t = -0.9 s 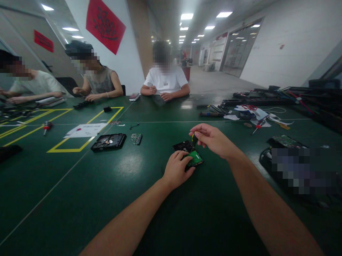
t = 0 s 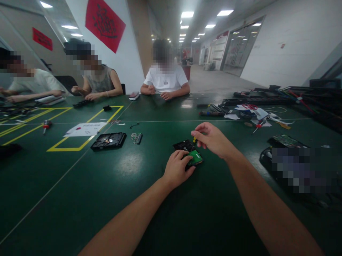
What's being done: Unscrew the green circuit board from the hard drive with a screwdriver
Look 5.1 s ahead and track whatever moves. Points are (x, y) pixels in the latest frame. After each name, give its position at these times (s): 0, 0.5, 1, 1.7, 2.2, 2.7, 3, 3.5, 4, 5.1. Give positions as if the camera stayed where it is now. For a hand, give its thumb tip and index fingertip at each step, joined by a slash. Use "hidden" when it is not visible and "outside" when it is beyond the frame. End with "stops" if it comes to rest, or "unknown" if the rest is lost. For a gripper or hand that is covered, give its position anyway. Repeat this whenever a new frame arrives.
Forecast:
left hand: (194, 168)/(194, 158) (193, 168)/(194, 158) (193, 167)/(194, 158) (193, 167)/(194, 158) (194, 167)/(194, 158) (193, 168)/(193, 158) (193, 167)/(193, 158) (193, 168)/(194, 158) (193, 168)/(193, 158) outside
right hand: (191, 132)/(195, 132) (194, 132)/(191, 133) (192, 134)/(193, 132) (190, 134)/(191, 134) (192, 132)/(192, 133) (193, 133)/(193, 133) (192, 132)/(193, 134) (191, 131)/(202, 135) (190, 134)/(192, 134) (192, 133)/(193, 135)

